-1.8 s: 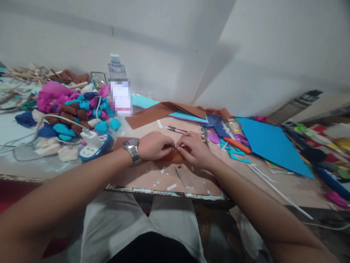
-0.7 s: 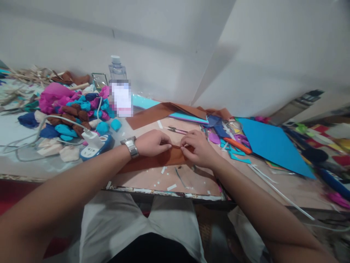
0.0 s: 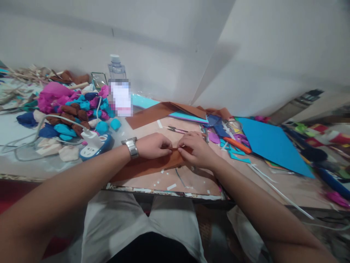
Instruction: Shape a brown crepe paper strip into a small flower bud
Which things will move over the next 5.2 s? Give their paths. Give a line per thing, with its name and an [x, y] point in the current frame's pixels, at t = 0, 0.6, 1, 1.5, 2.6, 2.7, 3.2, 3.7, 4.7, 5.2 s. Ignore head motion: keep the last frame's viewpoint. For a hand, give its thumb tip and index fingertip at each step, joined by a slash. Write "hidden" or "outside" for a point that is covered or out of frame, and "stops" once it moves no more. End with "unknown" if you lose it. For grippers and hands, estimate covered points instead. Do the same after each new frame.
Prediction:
brown crepe paper strip: [156, 164] [154, 165] [155, 165] [154, 162] [155, 163] [155, 163] [160, 162] [171, 156] [171, 157] [170, 159]
left hand: [171, 152]/[167, 155] [173, 153]/[166, 156] [172, 152]/[168, 156] [164, 150]/[168, 155] [176, 149]/[169, 154] [176, 148]/[169, 153] [174, 148]/[171, 153] [173, 148]/[172, 150] stops

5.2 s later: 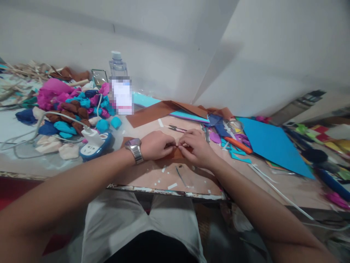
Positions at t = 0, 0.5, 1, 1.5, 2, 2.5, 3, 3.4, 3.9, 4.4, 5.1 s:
brown crepe paper strip: [171, 158] [167, 153] [167, 150] [164, 144] [169, 156] [152, 166] stops
left hand: [174, 147]/[173, 149] [166, 143]/[169, 146] [161, 136]/[163, 141] [155, 132]/[157, 134] [173, 144]/[168, 147] [175, 150]/[168, 154] [175, 152]/[167, 156] [177, 152]/[167, 156] [175, 151]/[168, 156] [174, 149]/[170, 155] [177, 147]/[169, 153]
right hand: [181, 146]/[180, 149] [185, 144]/[185, 147] [187, 143]/[186, 145] [189, 140]/[188, 141] [180, 147]/[179, 149] [179, 148]/[177, 148] stops

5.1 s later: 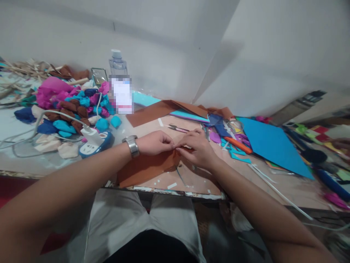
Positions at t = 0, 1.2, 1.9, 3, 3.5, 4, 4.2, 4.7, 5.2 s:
brown crepe paper strip: [150, 166] [167, 155] [170, 157] [152, 169] [153, 170] [152, 168] stops

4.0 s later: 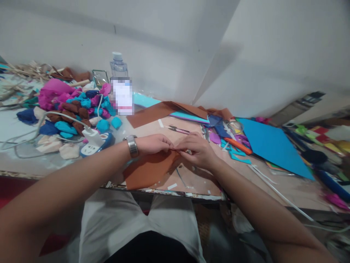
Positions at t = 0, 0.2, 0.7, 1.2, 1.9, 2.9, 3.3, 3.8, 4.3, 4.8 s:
brown crepe paper strip: [152, 169] [152, 168] [152, 168] [151, 168] [159, 161] [160, 165] [159, 166] [157, 170] stops
right hand: [179, 150]/[174, 151] [178, 150]/[175, 151] [177, 150]/[175, 150] [177, 149]/[175, 149] [179, 149]/[178, 150] [180, 149]/[180, 151] stops

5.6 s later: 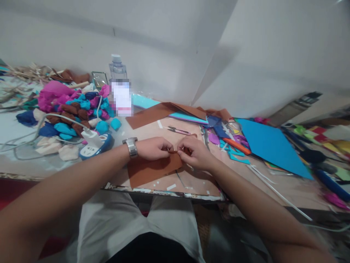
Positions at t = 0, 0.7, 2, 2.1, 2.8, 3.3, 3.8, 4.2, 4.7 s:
brown crepe paper strip: [155, 169] [154, 170] [154, 170] [154, 170] [154, 168] [153, 168] [157, 167] [170, 160] [166, 161]
left hand: [171, 156]/[166, 158] [178, 153]/[164, 156] [176, 154]/[166, 157] [175, 153]/[166, 157] [176, 149]/[167, 155] [178, 149]/[167, 154] [174, 150]/[170, 154] [175, 149]/[172, 153] [177, 150]/[171, 155]

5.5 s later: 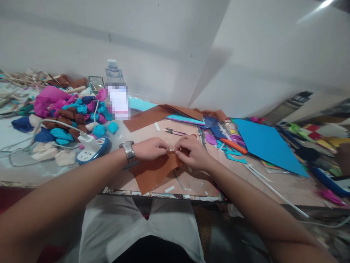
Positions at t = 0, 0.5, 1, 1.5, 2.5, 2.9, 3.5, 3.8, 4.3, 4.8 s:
brown crepe paper strip: [155, 170] [158, 172] [157, 171] [154, 169] [154, 167] [160, 162] [164, 161] [163, 165] [164, 162] [162, 165]
left hand: [166, 153]/[162, 158] [172, 156]/[165, 160] [164, 157]/[168, 159] [164, 156]/[167, 158] [173, 152]/[169, 155] stops
right hand: [178, 152]/[177, 153] [173, 155]/[174, 155] [173, 154]/[174, 155] [174, 154]/[169, 154] [175, 151]/[173, 152] [175, 150]/[174, 151] [178, 150]/[176, 151] [177, 151]/[176, 153] [176, 150]/[174, 150] [179, 150]/[178, 152]

